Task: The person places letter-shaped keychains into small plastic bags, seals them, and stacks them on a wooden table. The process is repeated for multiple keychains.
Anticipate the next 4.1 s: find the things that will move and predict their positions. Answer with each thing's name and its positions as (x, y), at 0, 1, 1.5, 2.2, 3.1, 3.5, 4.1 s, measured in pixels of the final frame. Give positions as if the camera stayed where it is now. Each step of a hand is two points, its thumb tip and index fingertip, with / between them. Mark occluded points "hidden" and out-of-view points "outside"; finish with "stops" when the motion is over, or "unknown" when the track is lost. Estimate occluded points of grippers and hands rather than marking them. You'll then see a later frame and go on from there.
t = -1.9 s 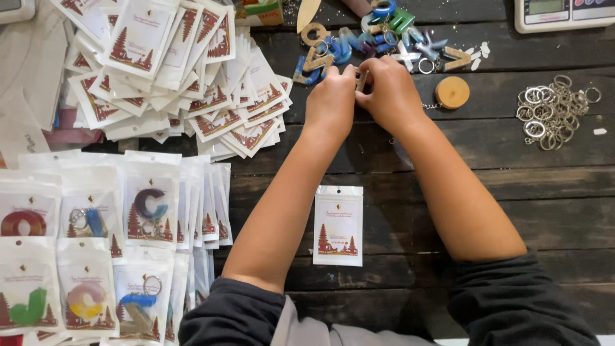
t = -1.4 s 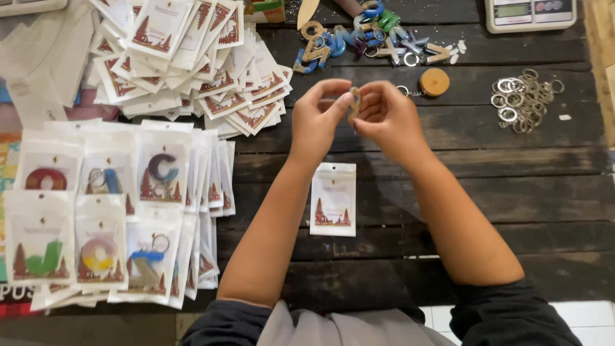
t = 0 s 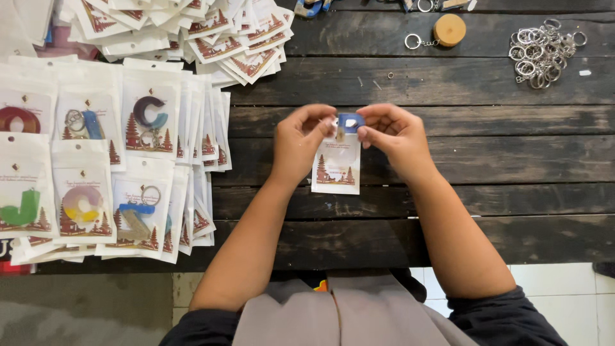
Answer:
blue and gold letter P keychain: (349, 125) (379, 104) (385, 106) hidden hidden (375, 108) (380, 90)
small white printed zip bag: (336, 161) (348, 137) (340, 140) (346, 145) stops
left hand: (331, 122)/(333, 109) (348, 130)/(324, 91) (327, 108)/(357, 96) (317, 103)/(365, 115) (311, 100)/(360, 111) (316, 102)/(362, 112) (325, 104)/(363, 114)
right hand: (357, 131)/(360, 110) (390, 110)/(391, 94) (397, 109)/(402, 95) (354, 108)/(353, 89) (349, 109)/(351, 113) (352, 114)/(356, 110) (351, 109)/(354, 98)

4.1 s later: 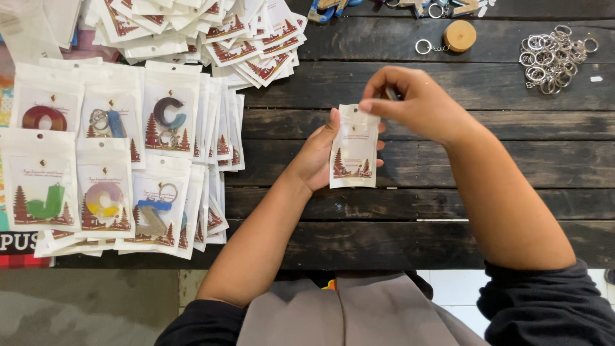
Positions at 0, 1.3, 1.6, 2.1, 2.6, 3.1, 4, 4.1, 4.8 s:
blue and gold letter P keychain: (393, 93) (359, 117) (359, 123) (354, 157) (353, 161) (351, 159) (354, 156) (355, 154) (354, 149)
left hand: (338, 107)/(375, 117) (342, 108)/(378, 120) (339, 111)/(376, 123) (339, 112)/(377, 124) (339, 113)/(377, 129) (339, 109)/(377, 125) (349, 128)/(372, 120) (366, 138)/(365, 116) (357, 119)/(355, 120)
right hand: (364, 111)/(367, 101) (362, 111)/(370, 105) (364, 117)/(370, 115) (367, 145)/(367, 123) (367, 167)/(356, 150) (363, 160)/(363, 143) (364, 142)/(361, 123) (368, 132)/(367, 116) (369, 115)/(372, 113)

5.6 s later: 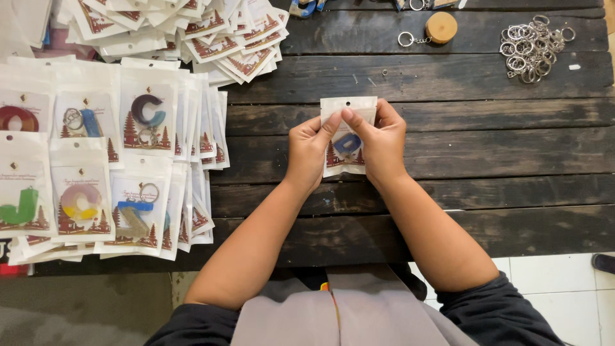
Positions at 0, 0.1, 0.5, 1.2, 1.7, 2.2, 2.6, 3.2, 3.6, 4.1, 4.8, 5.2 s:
blue and gold letter P keychain: (347, 145) (345, 145) (342, 144) (345, 141) (333, 140) (338, 142) (339, 141) (297, 151) (193, 174) (157, 129) (145, 122) (144, 120)
small white printed zip bag: (347, 136) (345, 136) (343, 134) (345, 131) (336, 131) (340, 134) (341, 130) (298, 139) (194, 164) (156, 116) (144, 110) (146, 111)
left hand: (338, 114)/(348, 115) (337, 112)/(346, 111) (340, 111)/(343, 111) (329, 106)/(339, 103) (324, 102)/(329, 103) (323, 103)/(325, 107) (321, 105)/(324, 106) (256, 168)/(241, 133) (112, 244)/(86, 229) (174, 219)/(130, 183) (187, 181)/(143, 156) (171, 195)/(168, 173)
right hand: (339, 110)/(352, 113) (346, 107)/(351, 111) (358, 102)/(350, 109) (360, 101)/(358, 109) (356, 106)/(353, 109) (368, 106)/(368, 106) (367, 104)/(369, 101) (331, 107)/(330, 104) (209, 139)/(212, 133) (161, 94)/(169, 93) (158, 83)/(171, 73) (198, 76)/(204, 83)

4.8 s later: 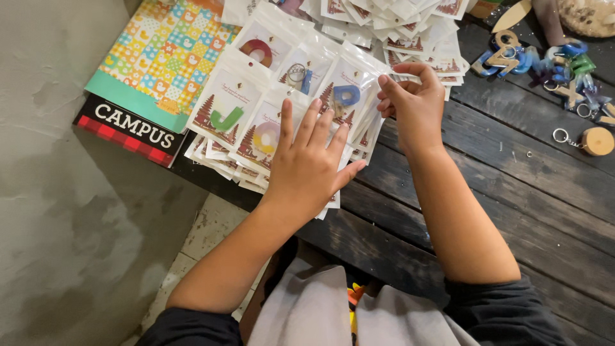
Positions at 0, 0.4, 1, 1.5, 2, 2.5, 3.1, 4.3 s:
small white printed zip bag: hidden hidden outside outside (454, 13) (466, 181) (462, 191) (459, 194)
left hand: (366, 162)/(344, 125) (384, 171)/(385, 153) outside outside (436, 24)/(428, 20) (450, 196)/(460, 190) (444, 211)/(451, 195) (547, 137)/(566, 128)
right hand: (382, 76)/(393, 72) (411, 85)/(410, 92) outside outside (493, 36)/(492, 38) (492, 211)/(497, 204) (464, 225)/(484, 215) (553, 145)/(559, 133)

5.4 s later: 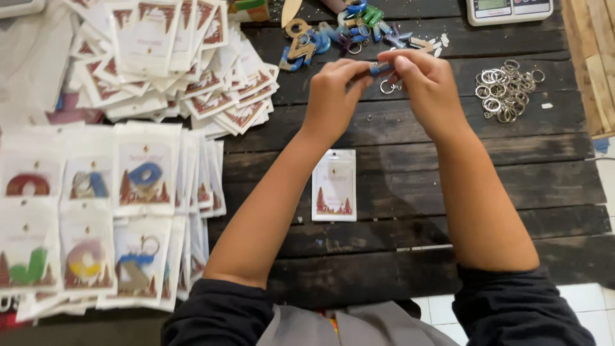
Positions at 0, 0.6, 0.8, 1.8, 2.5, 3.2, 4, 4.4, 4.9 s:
small white printed zip bag: (334, 185) (334, 185) (334, 185) (334, 185) (333, 187) (335, 181) (343, 196) (335, 196) (330, 191)
blue and gold letter X keychain: (381, 69) (337, 171) (337, 174) (338, 171) (367, 152) (375, 154) (367, 162) stops
left hand: (370, 79)/(371, 67) (331, 173)/(329, 151) (329, 170)/(329, 156) (331, 168)/(326, 151) (333, 179)/(324, 158) (332, 168)/(333, 161) (317, 157)/(352, 161) (314, 159)/(352, 170) (314, 152)/(350, 164)
right hand: (399, 59)/(379, 61) (348, 166)/(342, 154) (347, 170)/(342, 157) (345, 169)/(345, 155) (375, 143)/(370, 138) (385, 143)/(378, 140) (342, 163)/(344, 161) (338, 162)/(340, 164) (339, 165)/(338, 170)

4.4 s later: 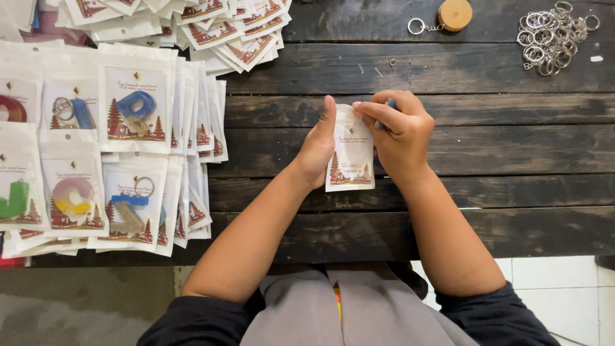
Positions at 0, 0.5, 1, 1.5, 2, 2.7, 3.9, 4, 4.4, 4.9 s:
small white printed zip bag: (351, 147) (345, 141) (342, 139) (341, 138) (346, 145) (346, 145) (342, 145) (341, 143) (334, 146) (328, 145)
blue and gold letter X keychain: (386, 112) (387, 108) (389, 103) (386, 103) (372, 86) (357, 115) (344, 137) (344, 137) (337, 150) (335, 152)
left hand: (331, 100)/(374, 116) (332, 93)/(371, 111) (329, 89)/(367, 114) (323, 89)/(370, 102) (330, 99)/(375, 103) (330, 99)/(377, 114) (323, 97)/(374, 104) (320, 97)/(373, 102) (315, 116)/(368, 101) (312, 111)/(365, 100)
right hand: (358, 106)/(360, 108) (360, 107)/(359, 113) (368, 106)/(362, 94) (385, 100)/(393, 84) (378, 81)/(389, 71) (352, 102)/(350, 96) (346, 108)/(340, 114) (347, 106)/(339, 112) (347, 120)/(337, 120) (340, 128)/(327, 119)

